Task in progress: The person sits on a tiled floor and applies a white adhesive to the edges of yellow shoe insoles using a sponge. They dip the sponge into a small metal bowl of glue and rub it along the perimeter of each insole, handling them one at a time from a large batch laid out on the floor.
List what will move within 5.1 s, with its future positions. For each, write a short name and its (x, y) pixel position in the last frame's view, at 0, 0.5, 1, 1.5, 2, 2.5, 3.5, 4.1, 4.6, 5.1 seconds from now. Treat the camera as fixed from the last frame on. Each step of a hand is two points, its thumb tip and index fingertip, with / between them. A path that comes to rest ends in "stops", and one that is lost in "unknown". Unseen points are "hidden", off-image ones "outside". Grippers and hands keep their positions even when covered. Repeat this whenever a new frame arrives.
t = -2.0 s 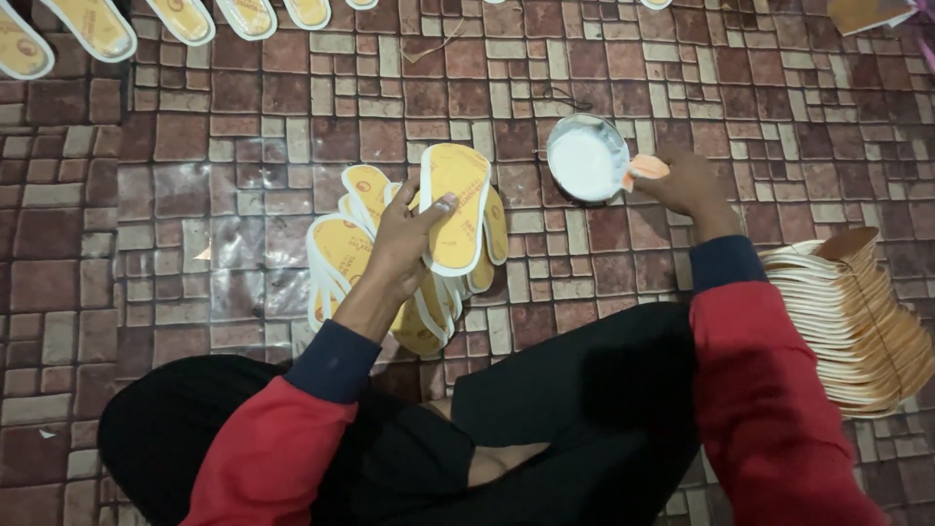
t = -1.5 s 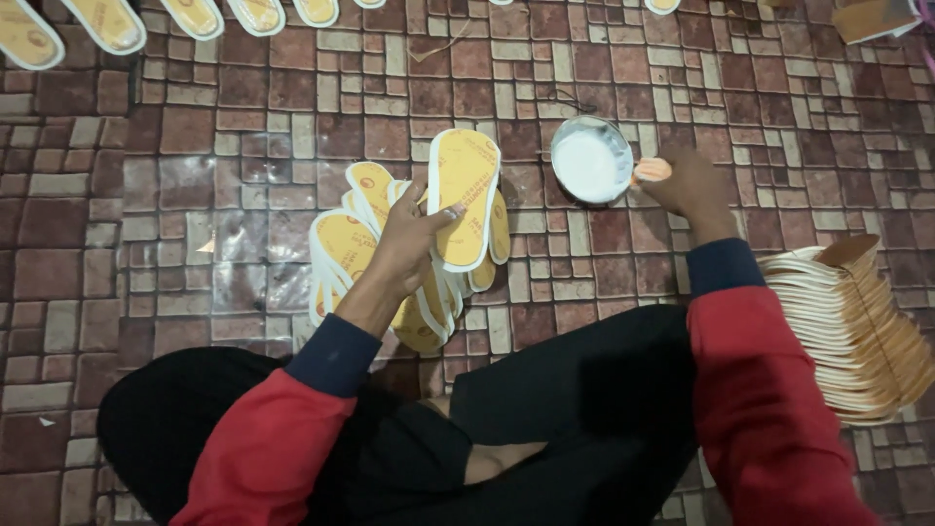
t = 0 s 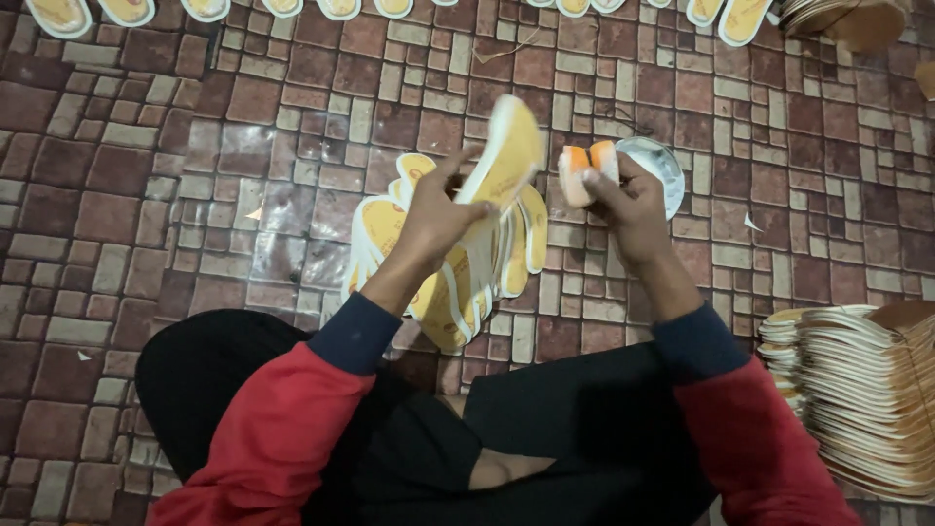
orange sponge: (587, 169) (546, 181) (572, 174) (542, 209) (558, 170) (528, 218) (575, 167) (535, 234) (566, 114) (549, 62)
yellow insole with white edge: (501, 164) (520, 246) (514, 238) (458, 181) (503, 164) (462, 148) (515, 234) (475, 192) (540, 73) (543, 29)
left hand: (494, 207)/(472, 147) (533, 226)/(521, 186) (524, 218)/(510, 180) (446, 149)/(438, 138) (507, 204)/(502, 179) (486, 178)/(473, 153) (532, 211)/(526, 176) (468, 157)/(458, 142) (467, 223)/(450, 185) (450, 262)/(442, 227)
right hand: (584, 180)/(583, 161) (532, 200)/(546, 155) (562, 193)/(561, 156) (542, 229)/(535, 193) (547, 192)/(554, 148) (522, 236)/(518, 197) (568, 187)/(564, 149) (532, 240)/(519, 218) (557, 108)/(556, 100) (547, 57)/(551, 55)

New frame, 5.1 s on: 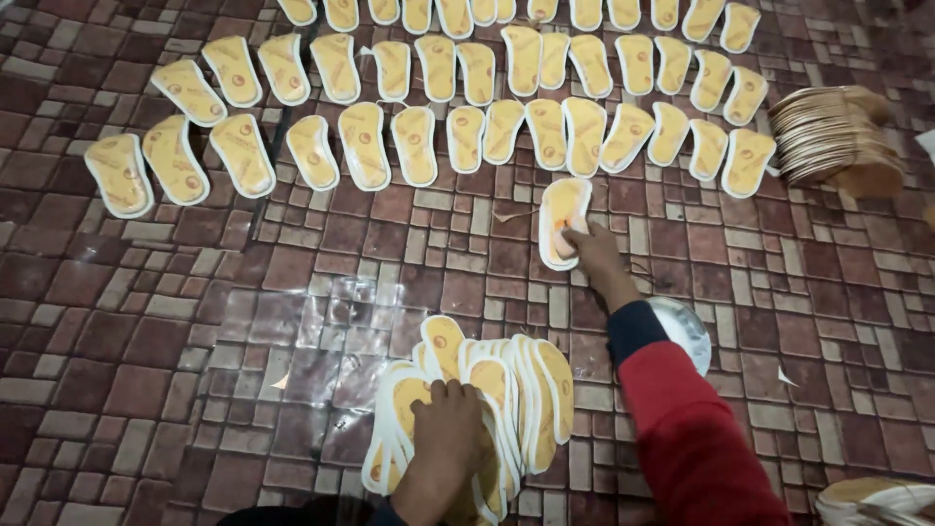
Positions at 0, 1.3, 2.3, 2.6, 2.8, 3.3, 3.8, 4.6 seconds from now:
orange sponge: (567, 234) (682, 365) (589, 428) (595, 397) (562, 457) (580, 430) (547, 477) (588, 416)
yellow insole with white edge: (562, 222) (582, 271) stops
yellow insole with white edge: hidden (537, 381) (525, 361) (542, 372) (513, 354) (524, 358) (515, 357) (552, 452)
left hand: (476, 439)/(467, 399) (542, 418)/(529, 380) (534, 401)/(527, 368) (545, 411)/(541, 379) (524, 393)/(516, 358) (532, 399)/(523, 365) (524, 397)/(514, 358) (576, 456)/(568, 405)
right hand: (565, 231)/(568, 226) (679, 378)/(684, 349) (593, 448)/(579, 415) (608, 416)/(587, 386) (573, 465)/(553, 433) (580, 455)/(573, 411) (558, 494)/(540, 455) (589, 424)/(593, 395)

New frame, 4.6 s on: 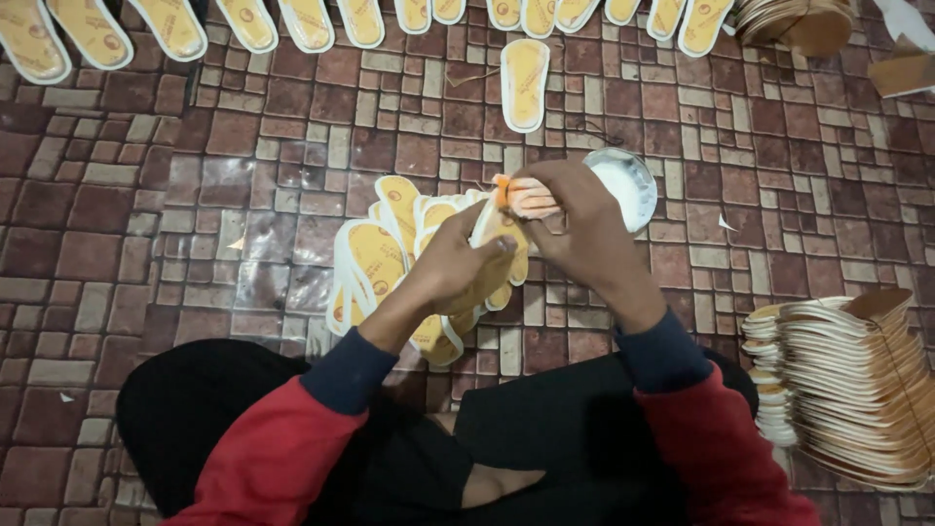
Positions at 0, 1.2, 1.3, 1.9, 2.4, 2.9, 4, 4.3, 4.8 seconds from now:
orange sponge: (523, 196) (524, 197) (518, 202) (484, 263) (531, 189) (525, 199) (606, 283) (597, 175) (568, 72)
yellow insole with white edge: (495, 248) (477, 198) (472, 191) (445, 176) (472, 228) (493, 253) (512, 233) (508, 153) (495, 75)
left hand: (515, 244)/(511, 208) (486, 226)/(486, 203) (484, 221)/(484, 200) (468, 209)/(463, 188) (488, 213)/(473, 198) (503, 229)/(494, 200) (509, 181)/(479, 135) (521, 96)/(484, 60) (511, 10)/outside
right hand: (525, 207)/(526, 170) (512, 219)/(520, 180) (513, 223)/(510, 188) (480, 277)/(484, 237) (511, 209)/(532, 169) (520, 220)/(516, 182) (605, 326)/(577, 261) (593, 223)/(573, 159) (558, 111)/(550, 47)

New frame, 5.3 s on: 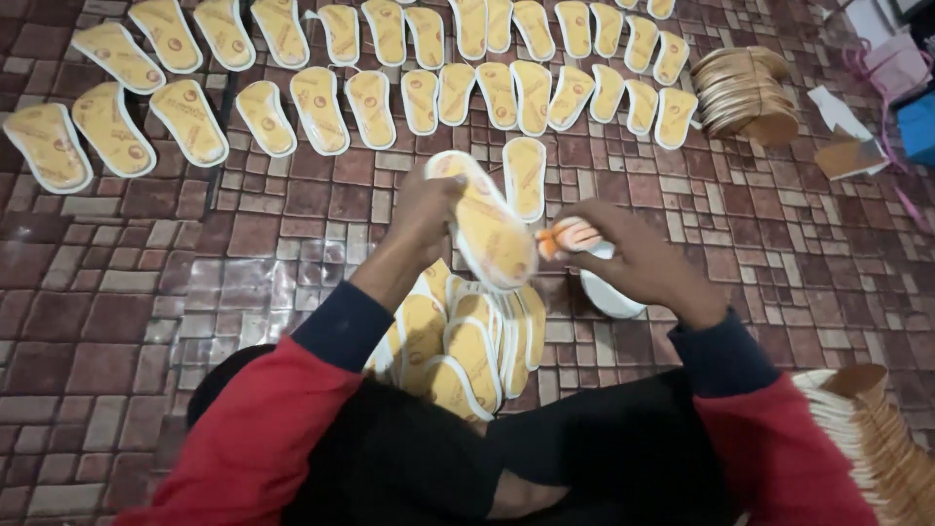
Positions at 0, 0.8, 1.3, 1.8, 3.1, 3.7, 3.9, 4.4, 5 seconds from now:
orange sponge: (567, 238) (608, 230) (654, 265) (644, 275) (564, 270) (557, 279) (585, 241) (547, 244) (570, 231)
yellow insole with white edge: (481, 219) (478, 170) stops
small yellow insole with white edge: (533, 324) (533, 324) (533, 324) (539, 329) (515, 231) (505, 225) (519, 234) (524, 283) (533, 278)
left hand: (466, 179)/(449, 164) (481, 203)/(456, 199) (528, 339)/(550, 320) (532, 341)/(549, 283) (528, 255)/(519, 232) (521, 251)/(504, 225) (521, 247)/(499, 208) (540, 270)/(539, 243) (549, 265)/(547, 242)
right hand: (570, 261)/(553, 220) (594, 244)/(598, 217) (645, 275)/(646, 254) (639, 289)/(636, 267) (568, 286)/(553, 257) (554, 296)/(547, 263) (577, 259)/(580, 224) (551, 258)/(550, 222) (568, 249)/(566, 216)

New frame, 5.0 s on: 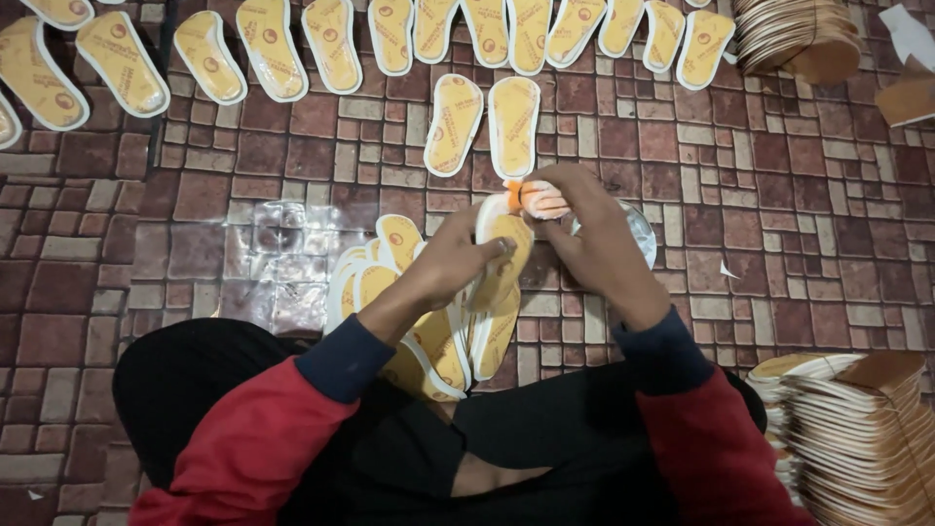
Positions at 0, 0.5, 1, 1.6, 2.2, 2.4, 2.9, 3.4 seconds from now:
orange sponge: (536, 199) (531, 216) (537, 206) (523, 222) (540, 208) (534, 195) (519, 217) (536, 249)
small yellow insole with white edge: (500, 251) (464, 211) (485, 207) (483, 198) (479, 217) (496, 239) (500, 262) (476, 225)
left hand: (511, 239)/(514, 210) (462, 196)/(458, 185) (494, 239)/(489, 193) (483, 230)/(477, 180) (483, 209)/(467, 176) (502, 220)/(504, 199) (507, 244)/(517, 225) (463, 201)/(465, 189)
right hand: (533, 221)/(530, 180) (525, 243)/(522, 207) (522, 226)/(536, 187) (521, 250)/(515, 209) (517, 230)/(539, 191) (517, 214)/(531, 174) (525, 236)/(521, 199) (539, 266)/(525, 227)

